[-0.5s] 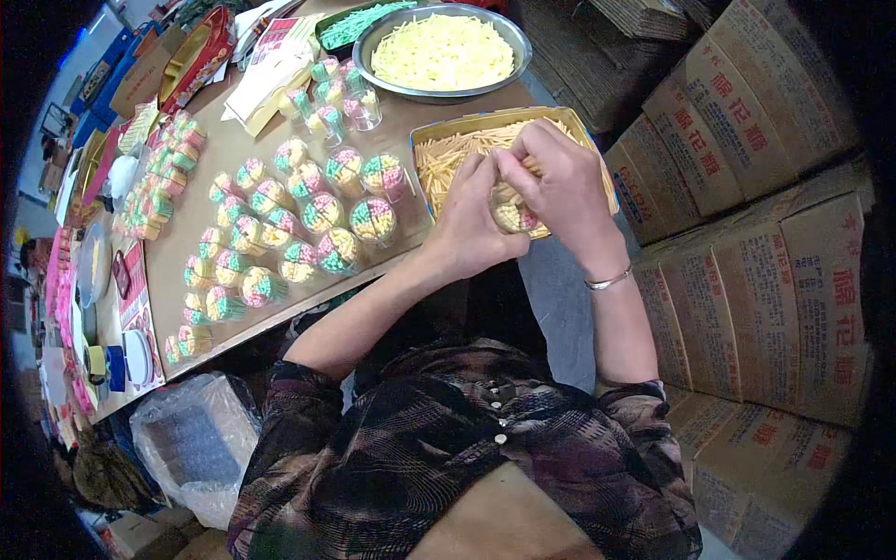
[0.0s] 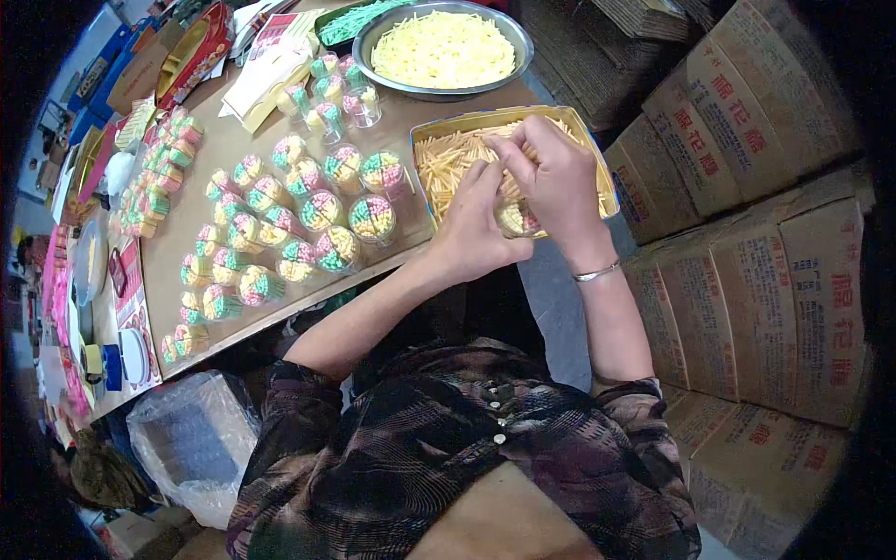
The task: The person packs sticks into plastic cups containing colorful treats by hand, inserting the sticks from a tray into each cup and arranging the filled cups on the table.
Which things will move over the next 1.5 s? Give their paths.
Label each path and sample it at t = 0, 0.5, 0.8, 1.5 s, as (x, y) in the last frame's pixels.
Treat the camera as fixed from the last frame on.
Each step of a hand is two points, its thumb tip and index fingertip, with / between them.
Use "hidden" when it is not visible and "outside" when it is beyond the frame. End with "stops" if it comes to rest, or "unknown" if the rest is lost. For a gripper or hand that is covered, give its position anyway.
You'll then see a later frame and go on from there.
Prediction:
clear plastic cup of colorful sticks: (517, 214) (512, 219) (510, 220) (503, 195)
left hand: (523, 236)/(521, 173) (526, 235)/(515, 186) (517, 237)/(516, 185) (508, 219)/(502, 165)
right hand: (497, 150)/(517, 157) (503, 191)/(520, 188) (514, 192)/(515, 183) (564, 192)/(551, 171)

